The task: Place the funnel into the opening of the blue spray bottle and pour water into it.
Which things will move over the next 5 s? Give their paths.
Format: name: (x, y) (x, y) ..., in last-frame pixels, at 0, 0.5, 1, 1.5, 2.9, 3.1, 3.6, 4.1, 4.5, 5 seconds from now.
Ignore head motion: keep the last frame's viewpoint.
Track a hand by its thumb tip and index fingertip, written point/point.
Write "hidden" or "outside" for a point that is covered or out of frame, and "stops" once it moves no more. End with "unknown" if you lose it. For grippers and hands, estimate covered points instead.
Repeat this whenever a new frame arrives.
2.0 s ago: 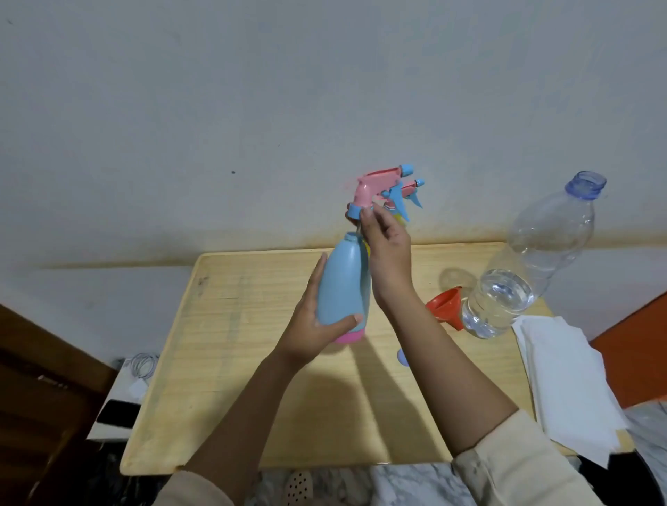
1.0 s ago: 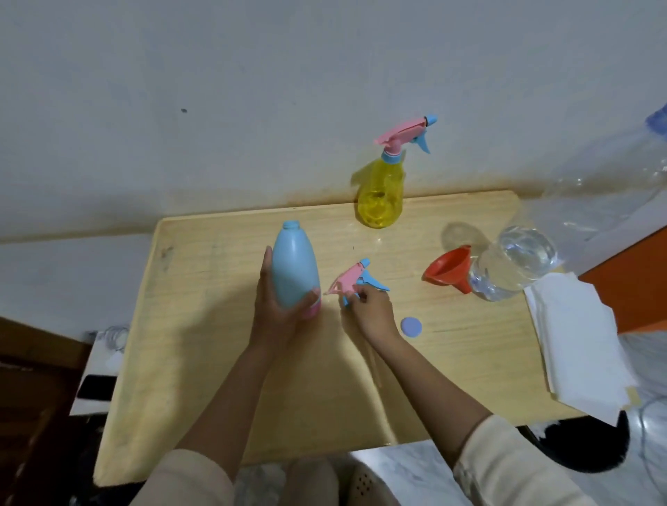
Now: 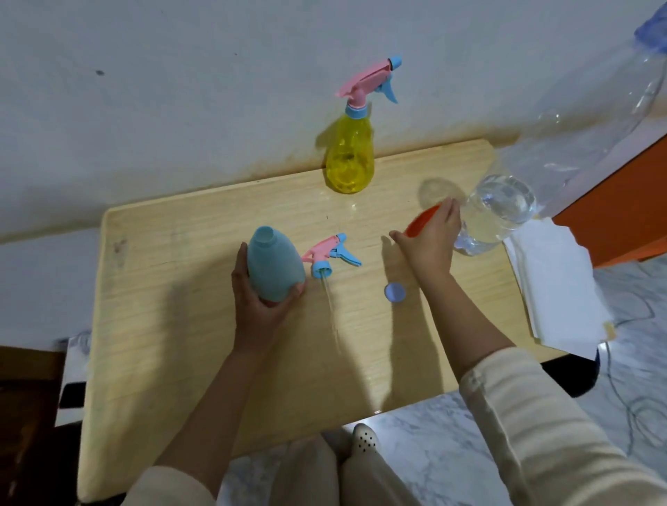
blue spray bottle body: (274, 265) (279, 266) (283, 267) (283, 277) (289, 269) stops
red funnel: (421, 221) (406, 239) (343, 201) (272, 224) (266, 223) stops
clear plastic water bottle: (552, 157) (552, 157) (552, 157) (552, 157) (536, 154) (512, 187) (463, 269) (492, 263) (493, 262) (488, 254)
left hand: (303, 286)/(245, 241) (300, 282)/(250, 243) (303, 283)/(255, 244) (302, 282)/(276, 248) (559, 150)/(507, 82) (582, 173)/(473, 96) (412, 231)/(319, 227) (398, 220)/(314, 226) (385, 222)/(310, 230) (374, 215)/(306, 226)
right hand: (392, 229)/(452, 196) (380, 266)/(421, 214) (318, 230)/(362, 171) (247, 260)/(289, 182) (489, 242)/(528, 183) (472, 271)/(515, 184) (479, 307)/(461, 219) (502, 298)/(471, 206) (505, 293)/(466, 202) (505, 285)/(463, 195)

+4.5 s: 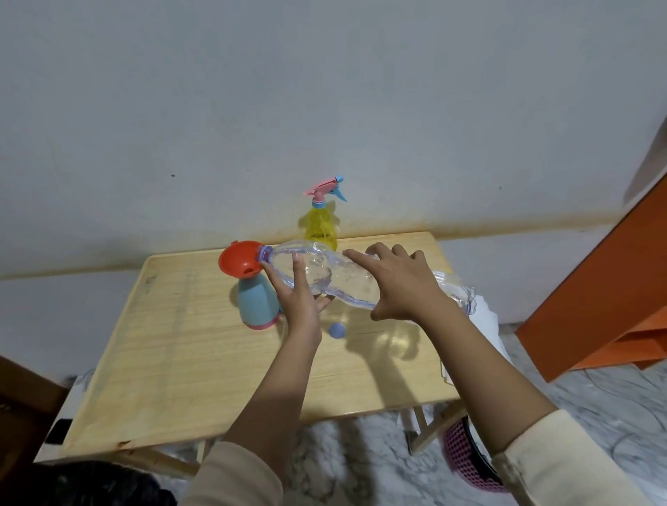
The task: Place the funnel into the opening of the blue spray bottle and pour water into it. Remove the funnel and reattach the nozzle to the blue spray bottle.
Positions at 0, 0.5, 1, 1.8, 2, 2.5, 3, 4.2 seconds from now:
red funnel: (241, 260) (241, 260) (241, 260) (241, 260) (241, 260) (241, 260) (241, 260) (229, 247)
clear plastic water bottle: (352, 279) (349, 274) (351, 270) (351, 274) (377, 260) (415, 236) (422, 240) (400, 245)
left hand: (295, 253)/(260, 259) (293, 251)/(260, 259) (296, 250)/(265, 258) (339, 236)/(285, 219) (384, 229)/(332, 194) (426, 226)/(406, 181) (436, 237)/(413, 194) (257, 293)/(250, 275)
right hand: (374, 308)/(346, 248) (373, 301)/(343, 243) (376, 298)/(345, 241) (367, 322)/(366, 257) (372, 308)/(391, 252) (389, 279)/(424, 240) (394, 286)/(431, 244) (219, 269)/(262, 233)

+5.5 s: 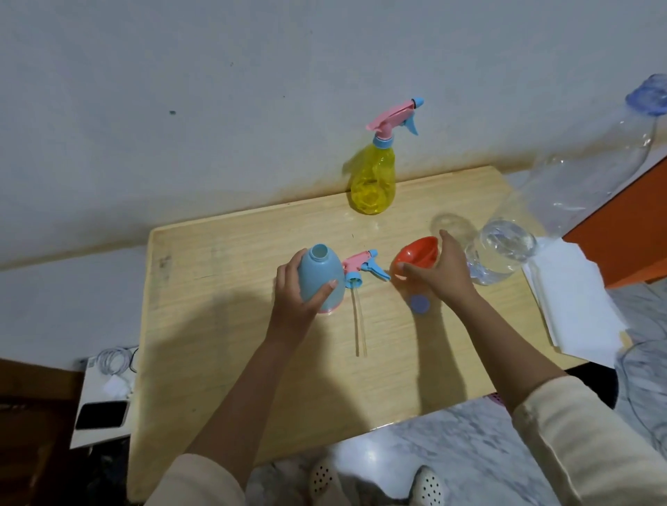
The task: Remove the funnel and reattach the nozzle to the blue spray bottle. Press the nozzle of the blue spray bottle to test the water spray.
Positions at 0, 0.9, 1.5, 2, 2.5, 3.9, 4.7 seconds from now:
blue spray bottle body: (321, 278) (321, 278) (321, 275) (322, 277) (326, 273) (328, 228) (344, 274)
pink and blue spray nozzle: (360, 264) (368, 241) (389, 118) (344, 172) (344, 212) (346, 136) (345, 179)
left hand: (335, 283)/(308, 251) (332, 284)/(307, 250) (332, 280)/(303, 250) (333, 281)/(305, 250) (341, 298)/(304, 246) (351, 265)/(302, 197) (381, 316)/(312, 241)
right hand: (400, 264)/(438, 230) (362, 252)/(365, 265) (361, 161)/(362, 145) (324, 204)/(325, 189) (328, 243)/(323, 231) (328, 160)/(319, 168) (331, 209)/(324, 220)

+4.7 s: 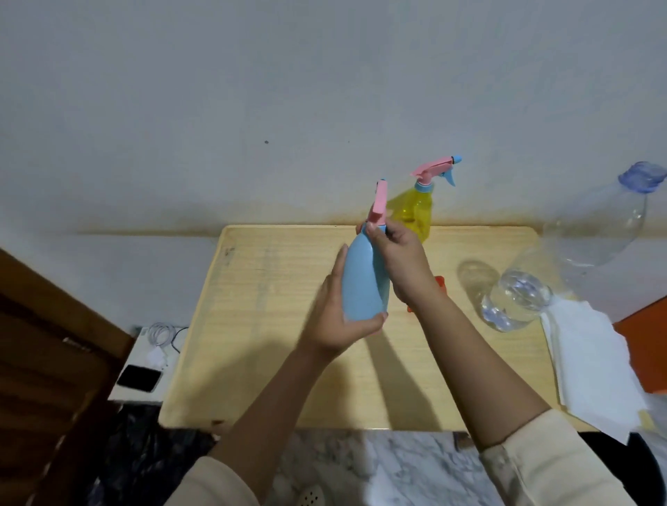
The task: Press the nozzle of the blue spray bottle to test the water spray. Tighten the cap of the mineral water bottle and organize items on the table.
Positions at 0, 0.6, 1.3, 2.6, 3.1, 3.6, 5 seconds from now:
blue spray bottle body: (365, 279) (377, 367) (339, 471) (317, 345) (347, 228) (343, 215) (339, 220)
pink and blue spray nozzle: (378, 204) (380, 274) (327, 361) (335, 262) (362, 182) (356, 176) (348, 178)
left hand: (388, 317)/(345, 245) (415, 407)/(354, 334) (268, 436)/(252, 439) (287, 347)/(302, 334) (367, 240)/(347, 225) (352, 236)/(339, 208) (449, 207)/(454, 190)
right hand: (363, 223)/(356, 231) (358, 274)/(361, 265) (314, 361)/(317, 368) (312, 278)/(328, 254) (340, 199)/(361, 174) (345, 188)/(366, 173) (447, 268)/(457, 256)

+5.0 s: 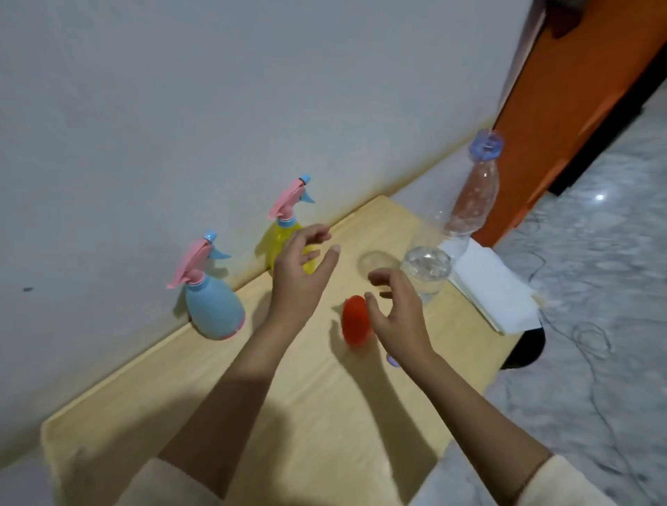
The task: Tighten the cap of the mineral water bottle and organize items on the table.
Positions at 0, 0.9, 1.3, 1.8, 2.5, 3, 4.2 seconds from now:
red funnel: (355, 320) (355, 320) (355, 320) (355, 320) (355, 320) (355, 320) (369, 319)
blue bottle cap: (393, 360) (499, 238) (489, 138) (491, 139) (489, 136) (501, 137) (482, 143)
left hand: (343, 244)/(338, 224) (481, 213)/(441, 161) (484, 209)/(440, 158) (480, 211)/(441, 162) (476, 209)/(436, 162) (482, 212)/(439, 165) (388, 347)/(363, 287)
right hand: (370, 296)/(371, 278) (495, 240)/(505, 222) (492, 137)/(485, 115) (483, 127)/(486, 113) (481, 127)/(470, 124) (477, 129)/(486, 135) (440, 239)/(481, 181)

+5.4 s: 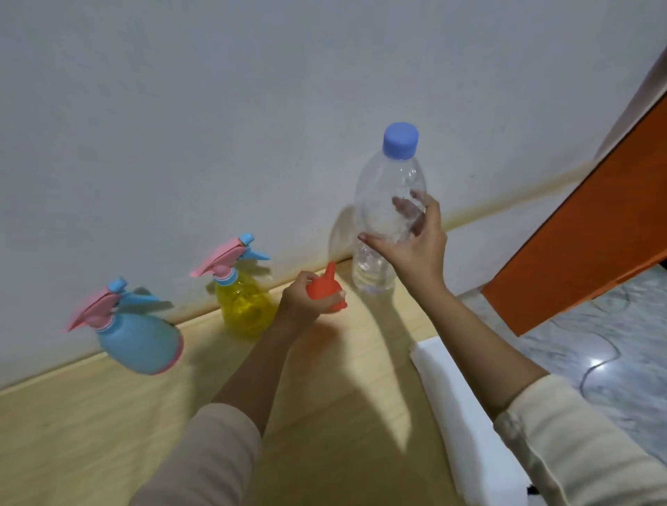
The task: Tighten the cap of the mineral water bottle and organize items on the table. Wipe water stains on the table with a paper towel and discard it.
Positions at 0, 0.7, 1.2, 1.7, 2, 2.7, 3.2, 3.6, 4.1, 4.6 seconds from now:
clear plastic water bottle: (386, 214) (375, 199) (376, 195) (370, 203) stops
blue bottle cap: (400, 140) (384, 122) (386, 122) (385, 121) (385, 121) (385, 121) (385, 121) (385, 121) (385, 121) hidden
white paper towel: (464, 423) (464, 423) (464, 423) (464, 423) (464, 423) (475, 402) (459, 386) (477, 394) (423, 370) (347, 452)
left hand: (344, 292)/(322, 281) (341, 289)/(321, 265) (342, 291)/(324, 267) (408, 334)/(403, 319) (443, 402)/(450, 385) (454, 383)/(460, 382) (430, 355)/(438, 349) (457, 346)/(464, 336) (369, 376)/(376, 368) (301, 438)/(302, 415)
right hand: (359, 238)/(407, 195) (354, 222)/(390, 180) (353, 249)/(385, 196) (437, 306)/(437, 293) (447, 411)/(458, 400) (475, 411)/(475, 413) (474, 373)/(468, 368) (520, 369)/(513, 362) (425, 392)/(415, 380) (351, 446)/(380, 416)

